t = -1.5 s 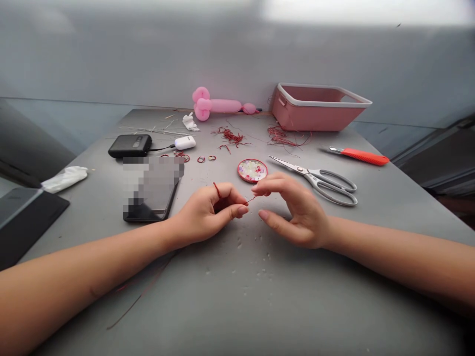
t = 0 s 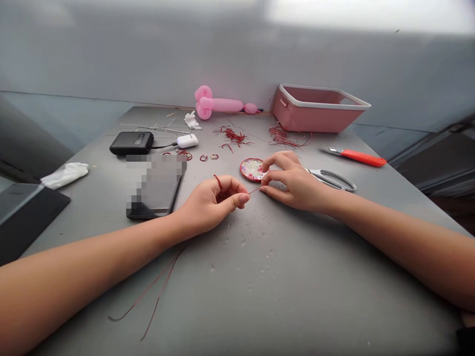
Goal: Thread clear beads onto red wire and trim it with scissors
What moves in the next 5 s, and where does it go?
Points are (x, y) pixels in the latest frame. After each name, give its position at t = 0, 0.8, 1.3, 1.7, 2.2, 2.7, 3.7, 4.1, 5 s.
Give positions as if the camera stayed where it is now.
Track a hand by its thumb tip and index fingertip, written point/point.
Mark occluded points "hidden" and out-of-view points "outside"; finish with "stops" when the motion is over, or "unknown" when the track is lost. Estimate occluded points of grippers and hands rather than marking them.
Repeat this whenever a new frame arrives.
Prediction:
right hand: (263, 188)/(265, 191) (266, 194)/(271, 175) (267, 198)/(274, 161) (268, 197)/(277, 162) (269, 195)/(276, 160) (267, 192)/(250, 182) (257, 185)/(254, 164) (259, 181)/(257, 163) (255, 193)/(247, 164)

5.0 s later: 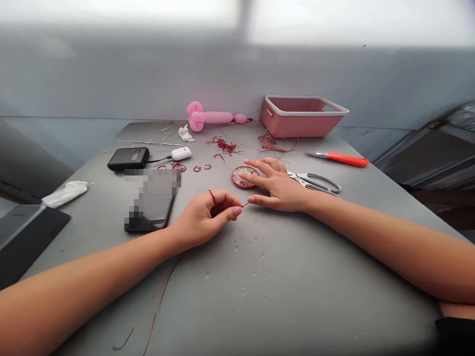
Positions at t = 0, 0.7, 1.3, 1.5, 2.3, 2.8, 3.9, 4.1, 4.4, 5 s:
small clear bead: hidden hidden hidden hidden (253, 198) (249, 202) (245, 204) stops
right hand: (246, 201)/(238, 173) (247, 197)/(238, 174) (244, 179)/(244, 183) (241, 182)/(243, 184) (257, 201)/(252, 197) (256, 207)/(253, 207) (253, 205)/(245, 205) (253, 206)/(246, 207) stops

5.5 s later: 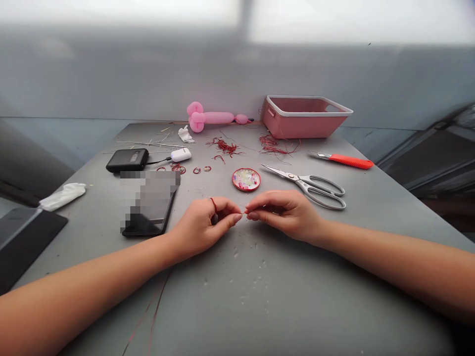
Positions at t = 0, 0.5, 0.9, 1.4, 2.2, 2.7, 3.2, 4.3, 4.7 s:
small clear bead: (246, 212) (247, 219) (245, 217) (245, 216) (244, 222) (241, 213) (245, 211) (248, 222) (249, 217)
left hand: (239, 217)/(241, 222) (238, 222)/(241, 225) (239, 220)/(242, 218) (239, 219)/(248, 208) (243, 227)/(243, 223) (242, 222)/(243, 212) (242, 217)/(241, 218) (243, 222)/(237, 236) (241, 221)/(236, 232)
right hand: (252, 215)/(246, 212) (250, 220)/(249, 222) (252, 218)/(248, 219) (255, 215)/(252, 219) (260, 209)/(261, 215) (267, 191)/(268, 196) (259, 210)/(249, 216) (260, 221)/(254, 224) (258, 214)/(254, 219)

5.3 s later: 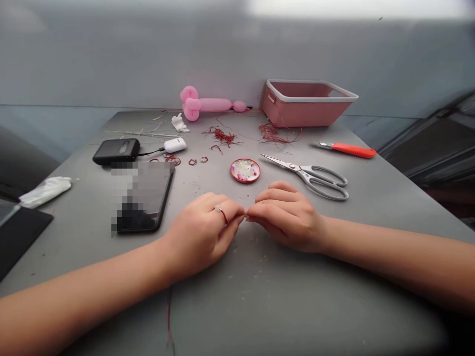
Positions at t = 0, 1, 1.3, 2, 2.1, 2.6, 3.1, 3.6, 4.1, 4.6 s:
thin red wire: (245, 216) (248, 220) (245, 210) (242, 208) (241, 207) (242, 208) (242, 208) (245, 209) (239, 190) (233, 189)
small clear bead: (246, 216) hidden hidden (242, 208) (241, 208) (241, 207) (240, 205) hidden hidden hidden
left hand: (239, 217)/(241, 219) (252, 204)/(241, 208) (249, 206)/(242, 202) (245, 198)/(236, 207) (244, 198)/(236, 206) (244, 200)/(237, 208) (241, 199)/(236, 204) (247, 204)/(241, 208) (233, 189)/(228, 198) (231, 184)/(221, 190)
right hand: (253, 214)/(250, 216) (248, 207)/(251, 195) (240, 212)/(244, 213) (249, 212)/(245, 211) (252, 211)/(244, 211) (255, 212)/(249, 218) (242, 208)/(248, 217) (244, 210)/(251, 220) (271, 189)/(252, 197) unknown

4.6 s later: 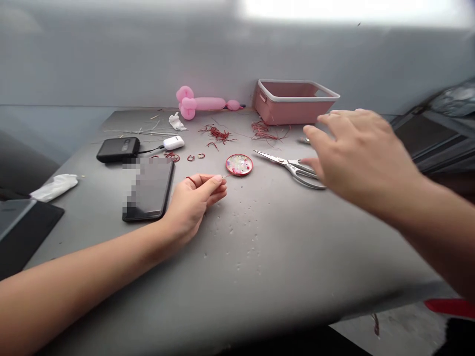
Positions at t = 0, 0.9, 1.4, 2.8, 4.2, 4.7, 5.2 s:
thin red wire: (229, 179) (243, 214) (243, 214) (247, 224) (251, 226) (252, 239) (251, 235)
small clear bead: hidden (241, 214) (242, 215) (246, 225) (248, 226) hidden hidden
left hand: (227, 174)/(219, 181) (244, 212)/(234, 217) (245, 213)/(239, 221) (240, 228)/(240, 240) (246, 234)/(242, 249) (236, 244)/(239, 258) (248, 237)/(243, 253)

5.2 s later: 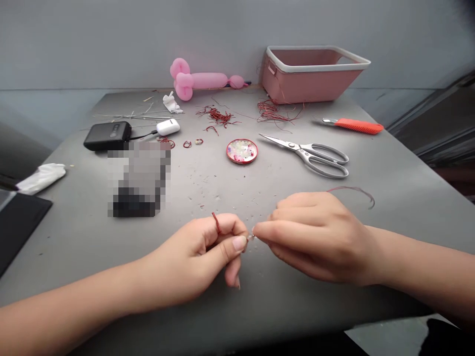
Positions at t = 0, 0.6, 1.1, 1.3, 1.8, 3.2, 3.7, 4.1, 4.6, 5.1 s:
thin red wire: (251, 236) (252, 245) (253, 242) (251, 247) (249, 230) (246, 214) (249, 217) (239, 193) (255, 175) (234, 175)
left hand: (246, 239)/(241, 258) (229, 239)/(226, 260) (255, 246)/(244, 272) (241, 249)/(237, 274) (221, 232)/(227, 242) (211, 221)/(222, 229) (233, 221)/(235, 230) (211, 201)/(212, 211) (203, 189)/(200, 202) (184, 149)/(175, 153)
right hand: (269, 233)/(269, 251) (256, 249)/(265, 254) (278, 238)/(268, 259) (281, 240)/(268, 261) (262, 226)/(259, 235) (271, 209)/(259, 221) (269, 207)/(256, 221) (271, 185)/(260, 193) (313, 161)/(303, 172) (281, 197)/(284, 206)

